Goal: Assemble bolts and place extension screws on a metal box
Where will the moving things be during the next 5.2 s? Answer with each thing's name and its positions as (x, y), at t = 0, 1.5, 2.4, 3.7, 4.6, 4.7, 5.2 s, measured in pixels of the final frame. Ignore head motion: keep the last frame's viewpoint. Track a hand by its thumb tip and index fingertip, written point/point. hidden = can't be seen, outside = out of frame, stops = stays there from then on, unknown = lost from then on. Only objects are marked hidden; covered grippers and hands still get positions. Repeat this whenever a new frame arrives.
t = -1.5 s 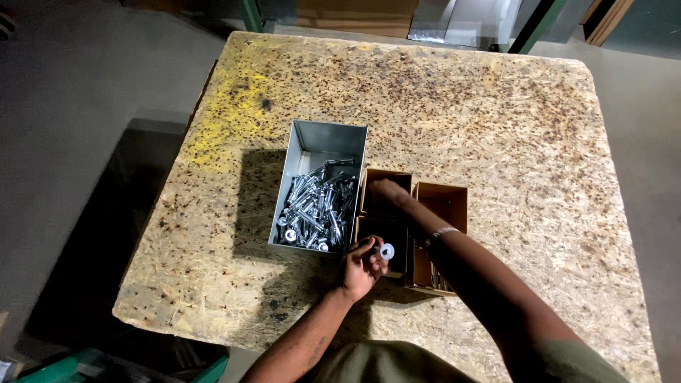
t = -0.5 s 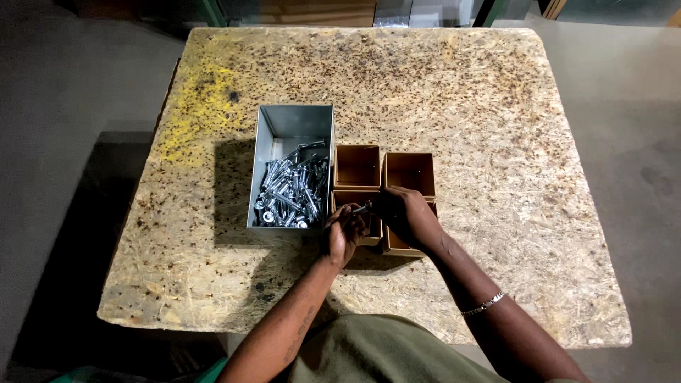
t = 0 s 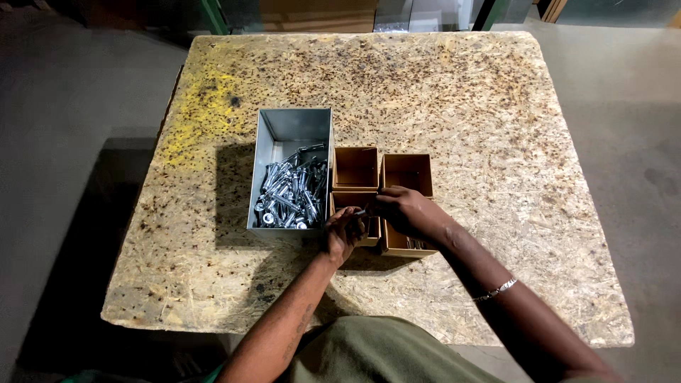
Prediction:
left hand: (352, 208)/(360, 210) (353, 209)/(362, 209) (302, 198)/(303, 193) (360, 225)/(357, 230) (362, 218)/(360, 226) (363, 218)/(361, 225) (368, 201)/(375, 201)
right hand: (381, 215)/(375, 213) (390, 219)/(390, 205) (424, 177)/(416, 202) (400, 228)/(406, 230) (434, 205)/(440, 209) (430, 208)/(441, 199) (418, 204)/(436, 191)

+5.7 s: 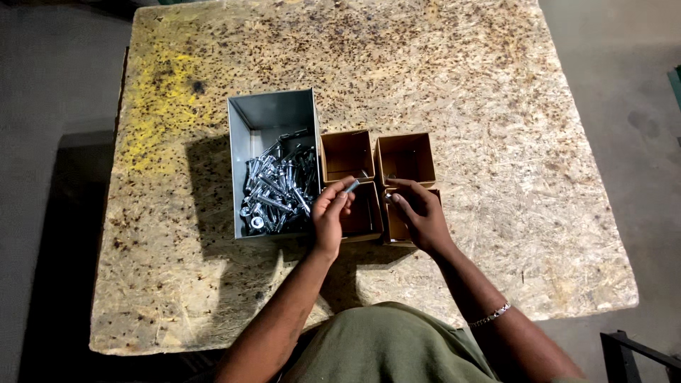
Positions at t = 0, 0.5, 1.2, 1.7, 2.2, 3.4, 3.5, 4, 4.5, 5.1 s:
steel bolt: (351, 186) (353, 201) (373, 228) (342, 205) (340, 209) (343, 206) (343, 207) (350, 208) (341, 212) (344, 215)
flat steel washer: hidden hidden hidden hidden hidden hidden hidden (360, 180) (341, 206) (347, 213)
left hand: (343, 195)/(355, 186) (372, 202)/(366, 198) (374, 233)/(377, 229) (343, 202)/(346, 204) (342, 203)/(343, 206) (343, 205)/(346, 205) (343, 204)/(345, 205) (339, 200)/(343, 201) (336, 204)/(338, 205) (339, 205)/(345, 208)
right hand: (392, 197)/(383, 181) (387, 204)/(383, 202) (378, 214)/(375, 211) (397, 159)/(398, 155) (390, 166)/(400, 168) (392, 166)/(400, 172) (393, 167)/(401, 172) (362, 176)/(358, 167) (344, 205)/(344, 200) (317, 172)/(329, 171)

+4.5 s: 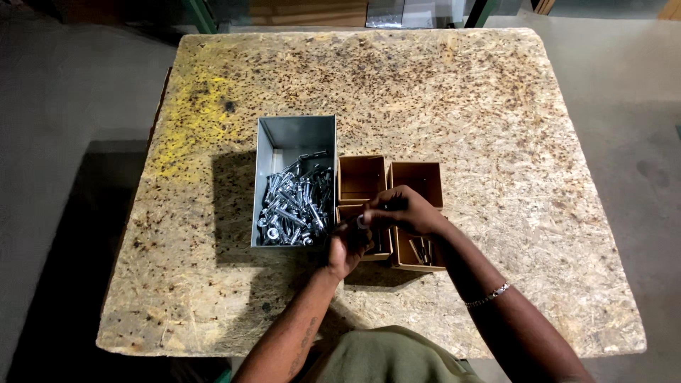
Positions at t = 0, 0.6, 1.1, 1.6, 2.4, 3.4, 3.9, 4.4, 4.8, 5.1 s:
steel bolt: (359, 228) (361, 232) (363, 230) (366, 220) (373, 218) (370, 221) (372, 221) hidden hidden hidden
left hand: (354, 219)/(356, 221) (357, 221)/(362, 225) (360, 222)/(368, 225) (357, 218)/(363, 218) (360, 215)/(364, 215) (363, 217)/(369, 215) (355, 224)/(363, 219) (301, 230)/(298, 230) (347, 229)/(347, 223) (364, 228)/(364, 237)
right hand: (365, 219)/(364, 214) (336, 190)/(347, 190) (350, 195)/(352, 195) (371, 182)/(368, 171) (386, 222)/(385, 206) (391, 228)/(381, 209) (391, 206)/(392, 203) (395, 196)/(394, 187) (396, 196)/(398, 200) (402, 195)/(403, 199)

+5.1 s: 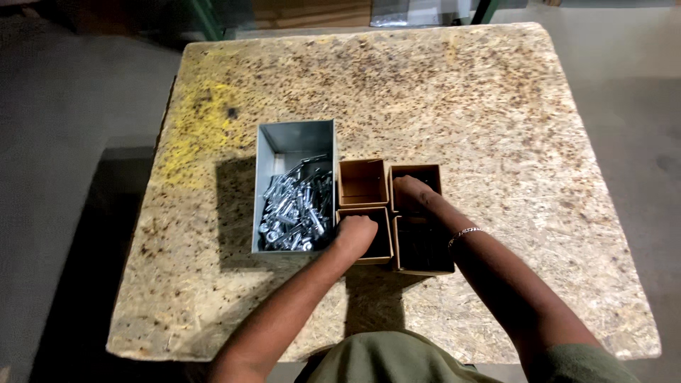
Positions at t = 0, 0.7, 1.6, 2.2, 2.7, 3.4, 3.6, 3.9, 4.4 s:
steel bolt: hidden hidden (336, 236) (367, 234) (367, 241) (346, 236) (338, 239) (337, 238) (339, 233)
steel expansion sleeve: hidden hidden hidden (415, 214) (377, 234) hidden hidden hidden hidden
left hand: (363, 230)/(363, 239) (364, 228)/(363, 232) (330, 226)/(336, 223) (364, 240)/(366, 225) (361, 236)/(368, 226) (343, 236)/(352, 232) (334, 239)/(341, 235) (333, 238)/(340, 235) (334, 233)/(344, 230)
right hand: (401, 197)/(402, 200) (431, 205)/(426, 205) (405, 240)/(412, 247) (425, 212)/(419, 206) (380, 236)/(374, 228) (351, 184)/(356, 170) (372, 190)/(362, 185) (352, 206)/(350, 197) (352, 193)/(353, 193)

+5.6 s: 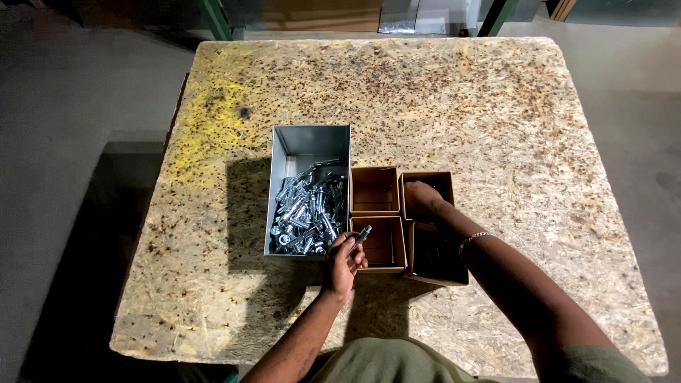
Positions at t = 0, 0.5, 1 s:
right hand: (404, 199)/(406, 202) (389, 218)/(391, 218) (381, 225)/(393, 237)

